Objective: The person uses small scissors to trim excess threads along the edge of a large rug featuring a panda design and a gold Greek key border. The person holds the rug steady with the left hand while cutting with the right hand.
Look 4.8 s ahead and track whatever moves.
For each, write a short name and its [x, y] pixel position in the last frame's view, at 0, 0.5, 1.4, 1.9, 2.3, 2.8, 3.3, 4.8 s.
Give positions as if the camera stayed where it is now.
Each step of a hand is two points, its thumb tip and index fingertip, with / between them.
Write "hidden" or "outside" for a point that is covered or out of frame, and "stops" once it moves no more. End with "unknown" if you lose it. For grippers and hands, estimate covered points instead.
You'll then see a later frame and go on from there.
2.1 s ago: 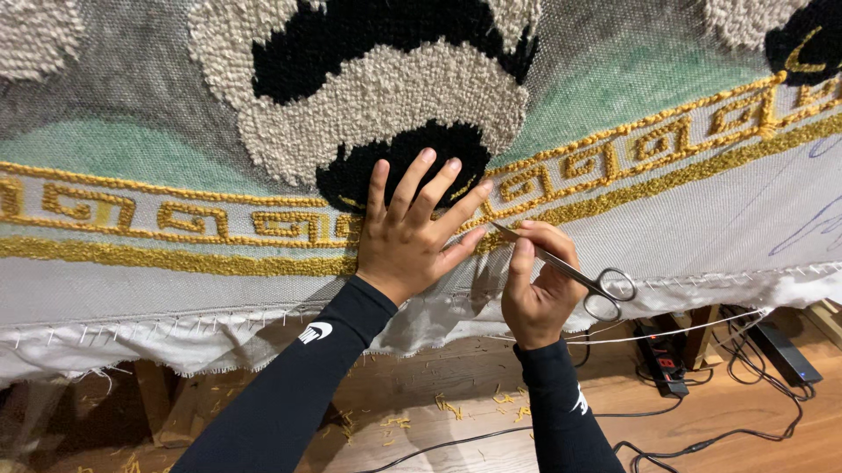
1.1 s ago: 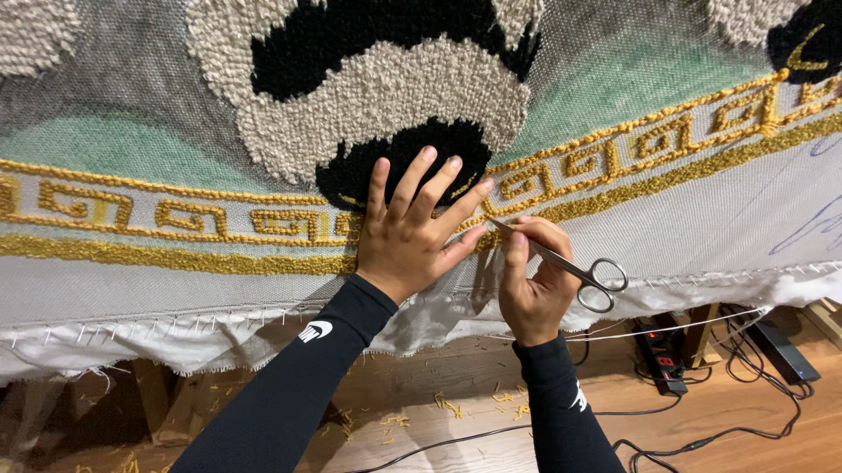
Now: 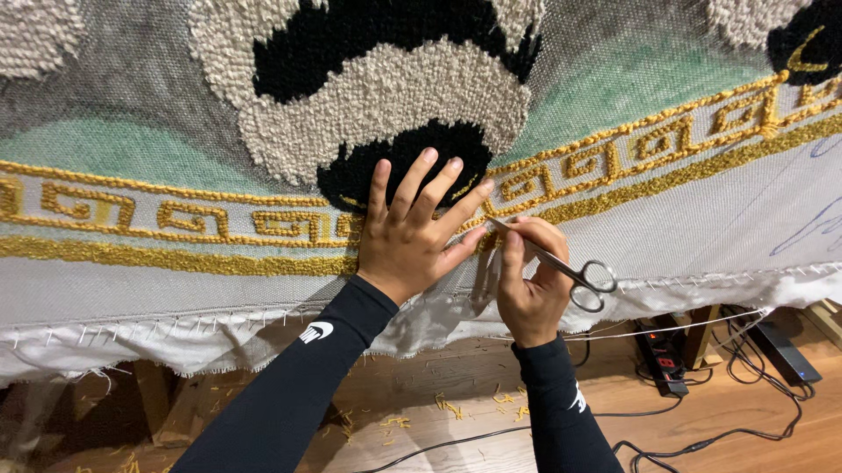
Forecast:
small metal scissors: [560, 265] [557, 263] [565, 263] [572, 269] [577, 274] [560, 266] [573, 273] [569, 270]

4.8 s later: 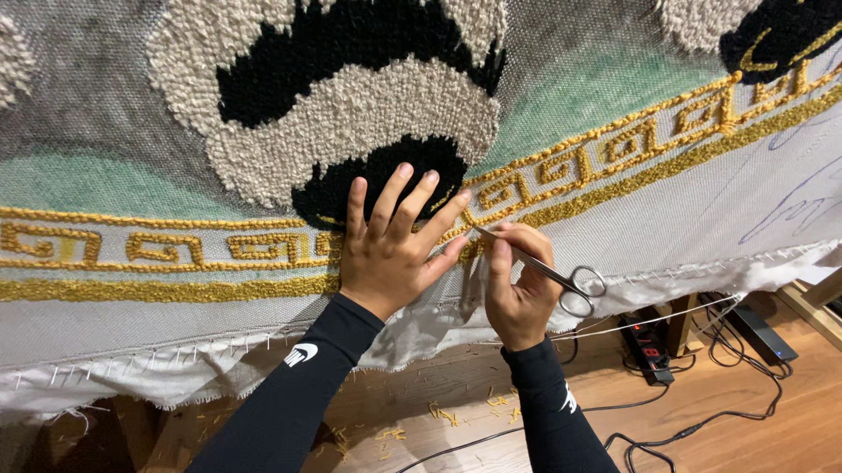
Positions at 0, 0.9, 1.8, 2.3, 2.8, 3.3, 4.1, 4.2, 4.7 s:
small metal scissors: [549, 272] [538, 271] [590, 269] [611, 269] [615, 265] [574, 271] [546, 262] [566, 271] [566, 269]
left hand: [465, 240]/[466, 198] [469, 245]/[467, 198] [479, 271]/[459, 193] [472, 315]/[475, 256] [485, 274]/[480, 214] [490, 236]/[475, 168] [483, 232]/[478, 177] [477, 228]/[472, 199] [475, 230]/[470, 206]
right hand: [499, 246]/[504, 235] [493, 248]/[498, 236] [546, 249]/[538, 245] [573, 255]/[570, 243] [560, 253]/[570, 239] [526, 251]/[531, 235] [501, 241]/[506, 225] [515, 244]/[521, 228] [515, 245]/[521, 228]

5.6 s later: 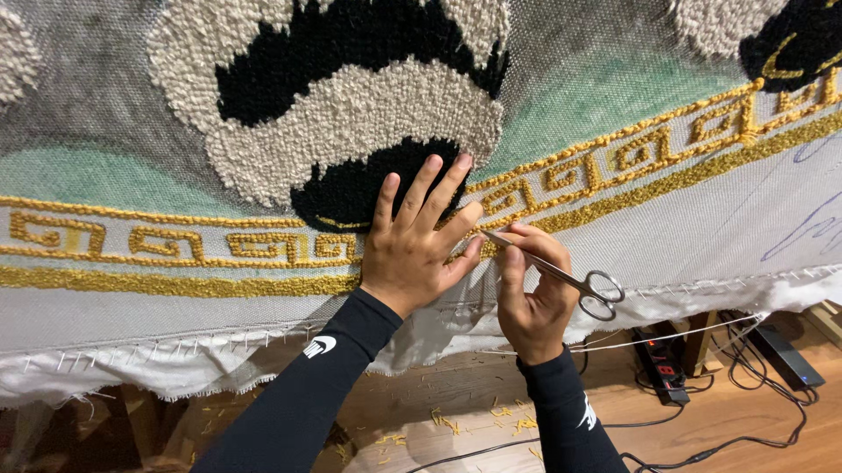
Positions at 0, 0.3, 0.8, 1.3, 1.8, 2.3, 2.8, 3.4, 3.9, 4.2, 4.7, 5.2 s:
small metal scissors: [563, 276] [549, 273] [561, 276] [549, 272] [555, 275] [545, 275] [557, 284] [561, 280] [556, 278] [555, 279] [561, 280] [562, 279]

